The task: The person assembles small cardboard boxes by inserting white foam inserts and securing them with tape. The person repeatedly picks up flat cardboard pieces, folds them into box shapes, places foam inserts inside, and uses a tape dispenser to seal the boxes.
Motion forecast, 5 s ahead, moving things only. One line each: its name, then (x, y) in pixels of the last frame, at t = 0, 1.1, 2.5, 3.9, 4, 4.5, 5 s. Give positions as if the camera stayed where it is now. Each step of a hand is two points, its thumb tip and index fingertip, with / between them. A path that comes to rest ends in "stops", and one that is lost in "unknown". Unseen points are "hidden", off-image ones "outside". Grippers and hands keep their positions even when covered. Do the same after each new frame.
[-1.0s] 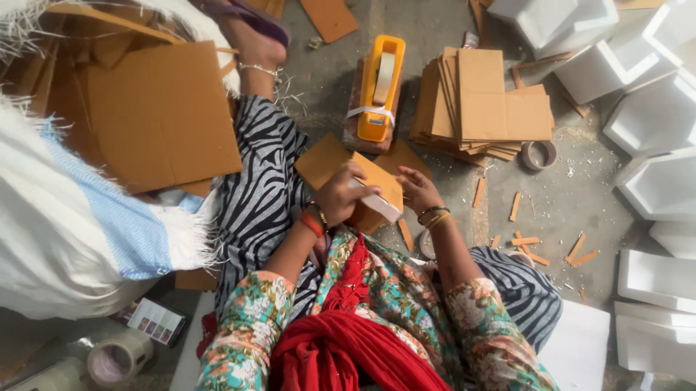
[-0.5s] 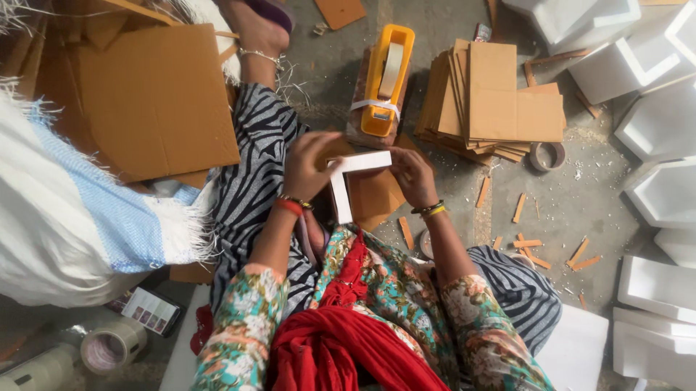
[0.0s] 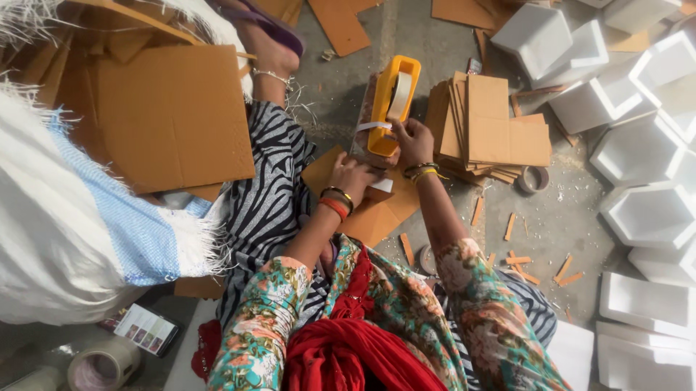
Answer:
folded cardboard piece with white foam insert: (368, 186) (380, 196) (365, 182) (402, 211) (406, 200) (386, 208) (391, 214)
strip of clear tape: hidden hidden hidden hidden hidden (397, 122) (390, 176)
left hand: (374, 179)/(386, 175) (378, 184)/(391, 183) (376, 181)/(379, 167) (388, 202)/(386, 179) (377, 184)/(367, 155) (370, 187)/(366, 169) (385, 193)/(379, 176)
right hand: (396, 119)/(396, 129) (391, 182)/(387, 182) (397, 138)/(397, 145) (438, 186)/(423, 174) (445, 181)/(426, 171) (394, 123)/(397, 127) (390, 202)/(417, 177)

